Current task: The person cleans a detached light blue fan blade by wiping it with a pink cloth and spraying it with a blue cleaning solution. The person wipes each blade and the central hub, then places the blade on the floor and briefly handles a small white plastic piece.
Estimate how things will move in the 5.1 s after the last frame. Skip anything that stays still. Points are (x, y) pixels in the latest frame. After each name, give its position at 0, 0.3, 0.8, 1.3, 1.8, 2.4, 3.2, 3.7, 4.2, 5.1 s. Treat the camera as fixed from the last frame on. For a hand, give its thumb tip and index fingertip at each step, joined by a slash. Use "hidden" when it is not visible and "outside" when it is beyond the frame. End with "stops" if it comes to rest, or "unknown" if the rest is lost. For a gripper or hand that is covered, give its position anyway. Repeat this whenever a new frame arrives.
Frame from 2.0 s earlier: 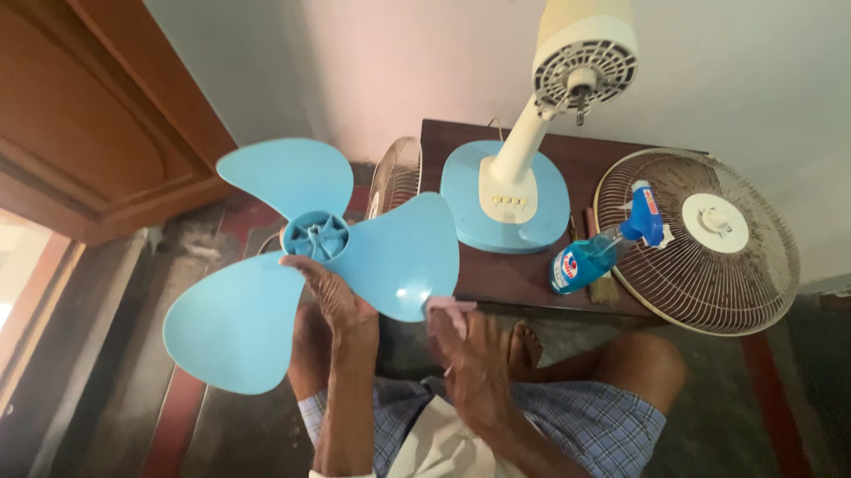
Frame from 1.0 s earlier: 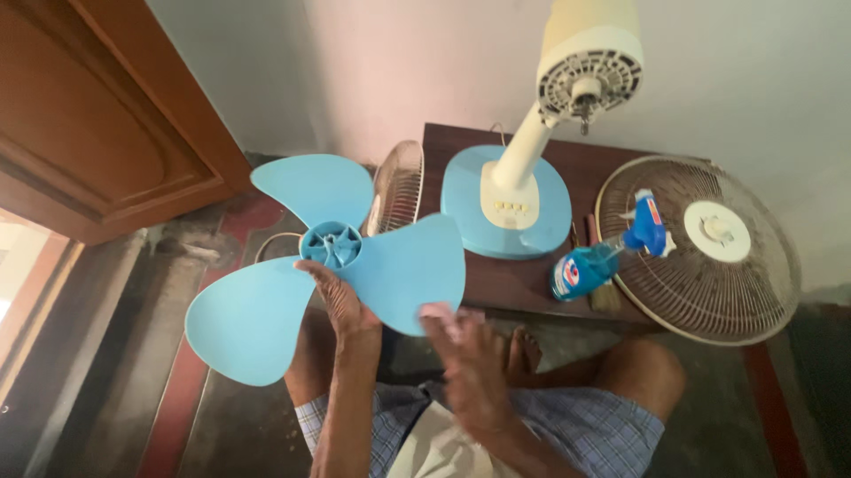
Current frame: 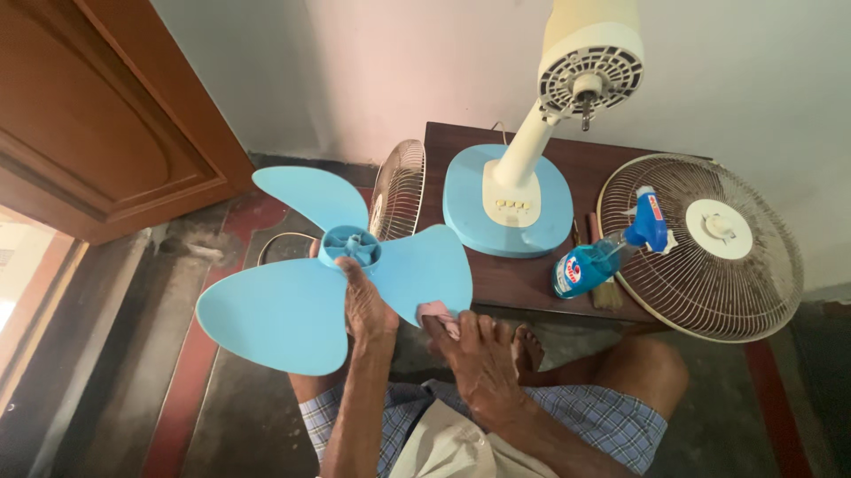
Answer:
light blue fan blade: (350, 250) (356, 248) (358, 248) (354, 251) (358, 251) (365, 252) (369, 257) (396, 268) (404, 263) (401, 286)
pink cloth: (439, 316) (442, 330) (485, 344) (429, 286) (419, 268) (476, 329) (454, 278) (486, 352) (461, 350) (477, 342)
left hand: (344, 269)/(322, 240) (340, 268)/(327, 238) (333, 281)/(334, 230) (327, 273)/(329, 231) (335, 279)/(332, 233) (342, 283)/(340, 233) (348, 282)/(350, 234) (378, 301)/(383, 237) (381, 303)/(370, 251) (405, 299)/(405, 255)
right hand: (439, 342)/(420, 309) (456, 369)/(426, 315) (444, 294)/(460, 246) (447, 346)/(423, 286) (421, 344)/(403, 274) (426, 349)/(396, 306) (455, 321)/(439, 281) (441, 317)/(415, 279) (447, 302)/(413, 280) (462, 324)/(440, 296)

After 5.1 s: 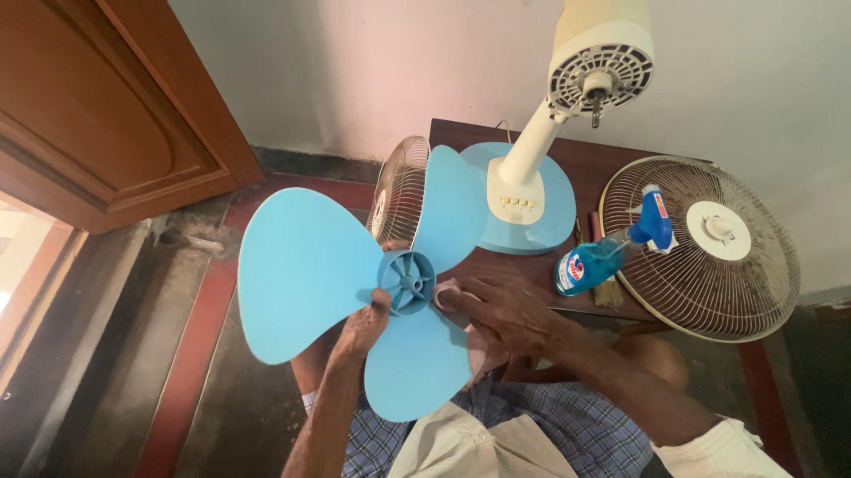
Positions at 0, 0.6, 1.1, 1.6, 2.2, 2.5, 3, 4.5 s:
light blue fan blade: (406, 281) (423, 294) (423, 305) (428, 307) (425, 311) (416, 291) (416, 303) (426, 295)
pink cloth: (479, 340) (473, 362) (466, 343) (470, 386) (459, 331) (473, 362) (455, 371) (458, 380)
left hand: (409, 295)/(410, 251) (404, 300)/(409, 264) (413, 300)/(415, 283) (440, 313)/(443, 284) (434, 316)/(447, 287) (422, 300)/(424, 265) (430, 310)/(421, 270) (439, 318)/(425, 268)
right hand: (464, 321)/(443, 293) (456, 321)/(443, 307) (477, 321)/(450, 288) (469, 329)/(450, 307) (461, 342)/(452, 292) (471, 292)/(455, 280) (462, 298)/(427, 283) (450, 331)/(449, 285)

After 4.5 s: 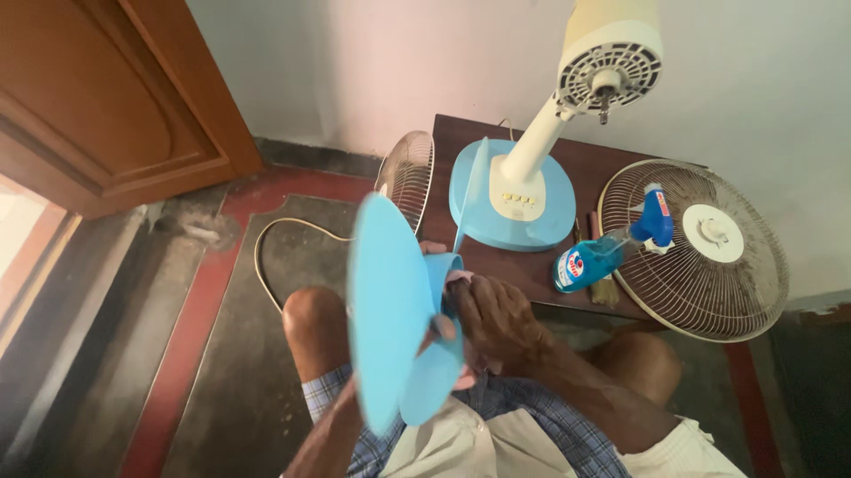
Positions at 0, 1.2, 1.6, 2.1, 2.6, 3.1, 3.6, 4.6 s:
light blue fan blade: (433, 287) (435, 290) (436, 287) (380, 240) (393, 250) (395, 252) (383, 247) (345, 265)
pink cloth: (464, 369) (465, 347) (457, 379) (431, 309) (438, 285) (431, 303) (488, 301) (493, 270)
left hand: (446, 309)/(433, 261) (442, 304)/(448, 277) (427, 278)/(434, 250) (377, 272)/(372, 223) (363, 288)/(367, 228) (370, 285)/(375, 226) (338, 278)/(363, 221) (316, 282)/(331, 250)
right hand: (457, 322)/(457, 277) (453, 309)/(466, 282) (469, 288)/(464, 276) (423, 323)/(428, 300) (433, 316)/(423, 287) (428, 318)/(422, 292) (477, 334)/(489, 287) (522, 265)/(511, 253)

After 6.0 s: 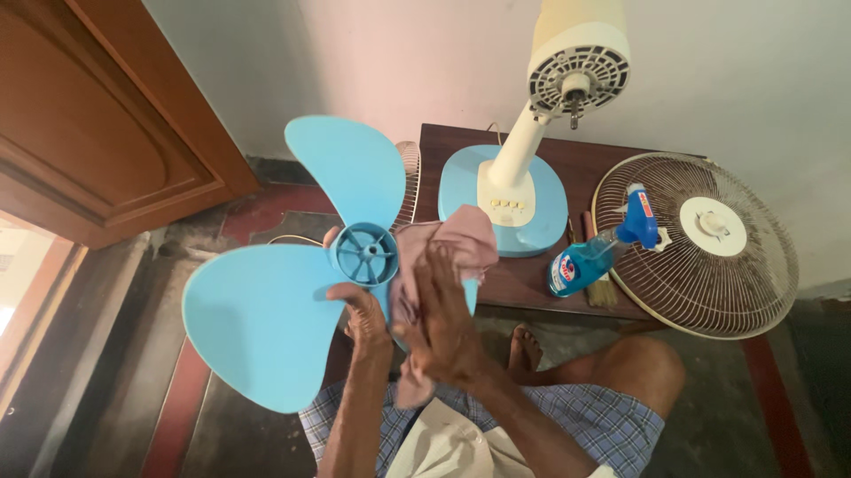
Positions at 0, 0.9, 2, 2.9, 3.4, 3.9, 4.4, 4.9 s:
light blue fan blade: (363, 255) (361, 249) (351, 258) (326, 240) (328, 224) (332, 166) (327, 247) (367, 244)
pink cloth: (445, 266) (414, 282) (430, 272) (388, 341) (449, 301) (429, 285) (451, 293) (460, 236)
left hand: (333, 296)/(338, 232) (343, 298)/(360, 231) (304, 312)/(331, 224) (295, 286)/(323, 231) (295, 262)/(338, 214) (353, 310)/(382, 259) (308, 263)/(338, 244) (356, 233)/(347, 218)
right hand: (404, 321)/(428, 262) (409, 349)/(395, 302) (452, 265)/(446, 248) (400, 325)/(394, 319) (457, 266)/(455, 260) (447, 246)/(438, 234) (453, 281)/(447, 270) (432, 273)/(434, 233)

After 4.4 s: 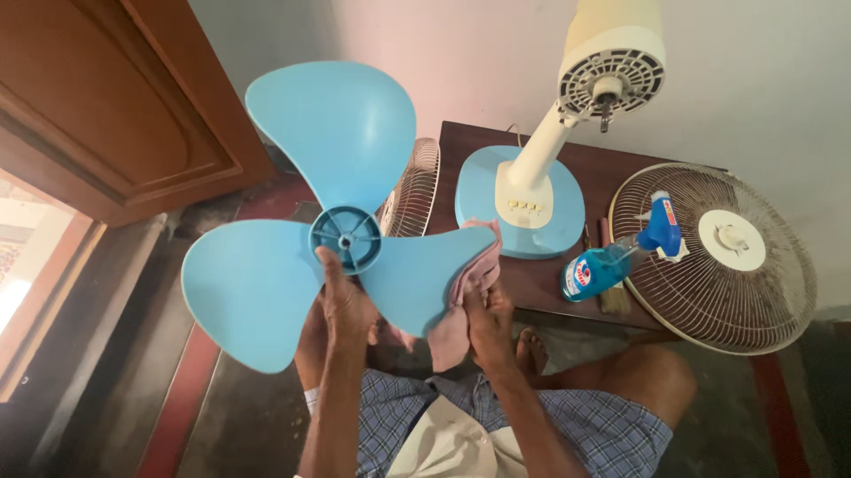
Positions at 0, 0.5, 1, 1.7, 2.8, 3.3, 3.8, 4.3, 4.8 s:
light blue fan blade: (344, 240) (388, 240) (378, 241) (332, 240) (311, 249) (321, 246) (350, 240) (368, 249) (348, 247)
pink cloth: (465, 293) (481, 237) (475, 314) (461, 279) (449, 297) (430, 393) (408, 264) (444, 246) (423, 305)
left hand: (325, 255)/(355, 238) (378, 228)/(368, 213) (352, 230)/(351, 213) (310, 242)/(311, 227) (313, 270)/(296, 254) (311, 241)/(289, 245) (350, 267)/(327, 232) (337, 293)/(343, 235) (333, 276)/(363, 255)
right hand: (468, 281)/(462, 270) (451, 272)/(455, 232) (460, 289)/(457, 279) (476, 241)/(457, 250) (485, 252)/(483, 233) (424, 338)/(418, 345) (401, 304)/(388, 266) (423, 270)/(420, 238) (421, 342)/(391, 327)

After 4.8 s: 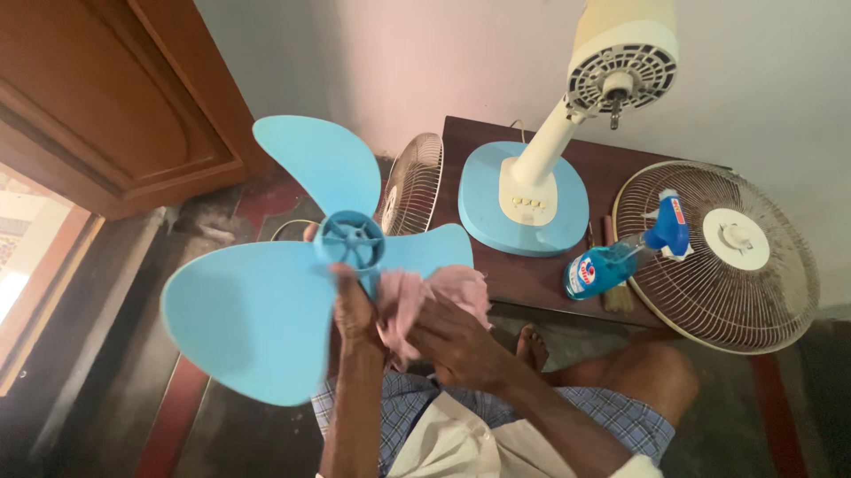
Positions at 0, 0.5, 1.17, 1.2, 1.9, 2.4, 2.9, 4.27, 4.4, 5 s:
light blue fan blade: (350, 242) (355, 236) (359, 242) (361, 239) (342, 235) (373, 241) (376, 246) (360, 249) (371, 249) (349, 242)
pink cloth: (425, 301) (441, 284) (418, 290) (415, 290) (476, 260) (401, 273) (422, 236) (409, 277) (446, 233) (424, 318)
left hand: (334, 271)/(364, 250) (329, 276)/(353, 225) (325, 282)/(373, 241) (325, 282)/(375, 242) (304, 270)/(316, 215) (372, 286)/(348, 231) (352, 302)/(349, 229) (326, 286)/(351, 226) (341, 290)/(345, 229) (312, 268)/(333, 221)
right hand: (423, 338)/(393, 323) (404, 323)/(386, 293) (395, 322)/(376, 304) (395, 319)/(377, 302) (513, 289)/(510, 265) (407, 317)/(399, 281) (424, 263)/(429, 231) (433, 307)/(445, 266) (450, 249)/(466, 218) (461, 346)/(446, 324)

